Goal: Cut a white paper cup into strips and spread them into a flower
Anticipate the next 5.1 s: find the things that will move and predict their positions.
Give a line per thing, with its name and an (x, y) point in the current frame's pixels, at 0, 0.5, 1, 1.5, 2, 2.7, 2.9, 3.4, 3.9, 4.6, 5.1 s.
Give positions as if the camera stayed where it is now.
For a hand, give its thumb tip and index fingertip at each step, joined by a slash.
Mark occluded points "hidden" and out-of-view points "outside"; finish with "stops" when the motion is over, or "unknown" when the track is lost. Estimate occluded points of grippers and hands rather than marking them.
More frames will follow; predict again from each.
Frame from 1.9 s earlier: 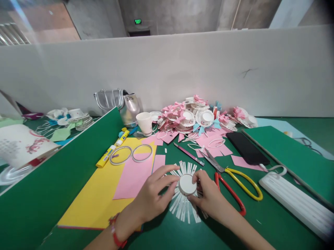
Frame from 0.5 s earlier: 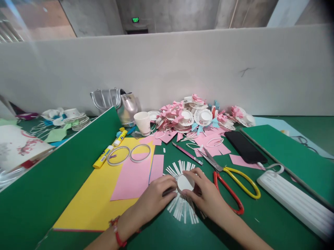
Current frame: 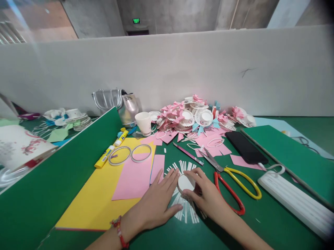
small pink paper rectangle: (158, 167) (158, 167) (158, 167) (158, 167) (158, 167) (158, 167) (158, 167) (158, 167) (158, 167) (159, 165) (165, 155)
left hand: (181, 207)/(184, 178) (182, 215)/(183, 195) (183, 215)/(183, 201) (182, 218)/(185, 199) (173, 184)/(180, 176) (170, 179)/(176, 177) (170, 180)/(176, 178) (169, 181)/(177, 177) (161, 180)/(170, 179) (163, 180)/(164, 163) (168, 170)/(172, 154)

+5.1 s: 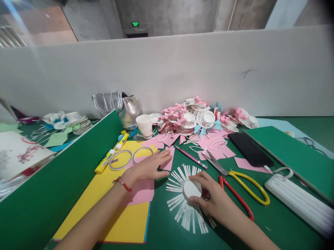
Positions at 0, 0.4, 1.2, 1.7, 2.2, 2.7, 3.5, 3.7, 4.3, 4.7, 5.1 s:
left hand: (172, 174)/(174, 157) (191, 197)/(192, 173) (195, 203)/(193, 171) (195, 206)/(194, 178) (196, 205)/(196, 178) (196, 205)/(196, 178) (195, 206)/(195, 178) (195, 205)/(195, 178) (195, 205)/(195, 178) (181, 194)/(182, 187) (181, 198)/(186, 203)
right hand: (191, 196)/(185, 182) (191, 197)/(189, 177) (205, 193)/(206, 202) (205, 193)/(203, 200) (208, 192)/(201, 198) (207, 196)/(203, 202) (207, 205)/(202, 216) (207, 205)/(203, 217) (208, 204)/(201, 215) (207, 204)/(203, 215) (206, 204)/(203, 216)

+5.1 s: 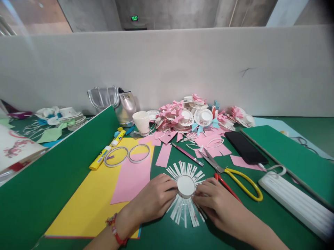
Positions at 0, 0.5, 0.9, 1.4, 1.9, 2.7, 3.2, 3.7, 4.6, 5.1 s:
white paper cup cut into strips: (186, 186) (186, 186) (196, 165) (195, 174) (188, 182) (188, 184) (186, 184) (191, 179) stops
left hand: (176, 195)/(181, 200) (177, 194)/(181, 200) (167, 167)/(170, 170) (166, 174)/(171, 175) (178, 200)/(178, 186) (189, 192)/(184, 173) (189, 189)/(177, 178) (185, 190)/(182, 182) (184, 183)/(178, 188) (185, 187)/(176, 193)
right hand: (201, 201)/(198, 212) (189, 195)/(184, 178) (202, 170)/(201, 155) (207, 184)/(191, 161) (189, 194)/(183, 170) (188, 197)/(185, 198) (185, 194)/(185, 194) (189, 184)/(186, 185) (188, 185)/(186, 188) (188, 188)/(189, 195)

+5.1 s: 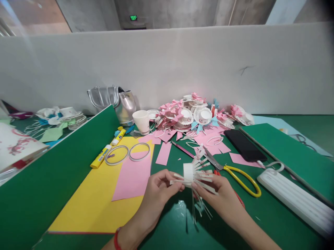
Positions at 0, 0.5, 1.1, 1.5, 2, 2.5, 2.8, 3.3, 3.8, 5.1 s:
white paper cup cut into strips: (192, 175) (192, 177) (192, 175) (193, 176) (192, 176) (190, 176) (190, 177) (187, 178) (188, 178) (189, 181)
left hand: (184, 183)/(175, 188) (186, 183)/(181, 185) (184, 179)/(180, 184) (184, 184)/(183, 190) (187, 186)/(186, 186) (183, 182)/(178, 187) (186, 186)/(180, 190) (190, 190)/(186, 199) (187, 190)/(186, 197) (189, 193)/(185, 198)
right hand: (187, 184)/(188, 190) (191, 184)/(191, 188) (191, 182)/(191, 186) (193, 182)/(197, 191) (193, 184)/(198, 192) (191, 184)/(195, 192) (192, 184)/(196, 192) (191, 184)/(195, 193) (191, 184)/(192, 192) (192, 188)/(192, 194)

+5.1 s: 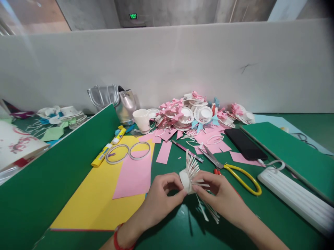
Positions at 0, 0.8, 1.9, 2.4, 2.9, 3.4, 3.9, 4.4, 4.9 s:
white paper cup cut into strips: (189, 179) (191, 175) (194, 173) (195, 173) (191, 174) (190, 177) (191, 178) (191, 177) (195, 175)
left hand: (190, 191)/(185, 196) (192, 194)/(188, 194) (183, 187)/(187, 191) (187, 187)/(187, 191) (182, 180)/(182, 180) (186, 183)/(182, 186) (187, 186)/(181, 190) (190, 184)/(183, 187) (188, 190)/(184, 186)
right hand: (192, 186)/(192, 191) (192, 189)/(188, 196) (195, 186)/(194, 195) (193, 184)/(189, 191) (192, 182)/(193, 191) (191, 185)/(192, 191) (191, 186)/(192, 192) (192, 185)/(195, 189) (195, 185)/(198, 195)

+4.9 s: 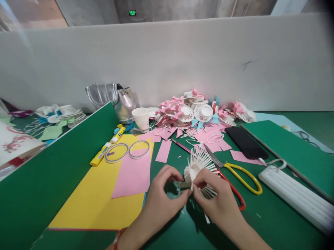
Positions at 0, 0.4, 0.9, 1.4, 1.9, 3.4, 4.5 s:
white paper cup cut into strips: (195, 174) (195, 175) (191, 175) (191, 174) (192, 176) (194, 181) (190, 176)
left hand: (188, 190)/(183, 186) (184, 178)/(183, 188) (185, 178)/(182, 188) (185, 181)/(185, 195) (187, 181)/(186, 191) (188, 186)/(185, 195) (185, 179)/(182, 186)
right hand: (195, 185)/(198, 195) (194, 183)/(195, 194) (192, 184)/(193, 192) (193, 181)/(195, 191) (193, 182)/(194, 189) (193, 181)/(194, 190) (189, 183)/(191, 187)

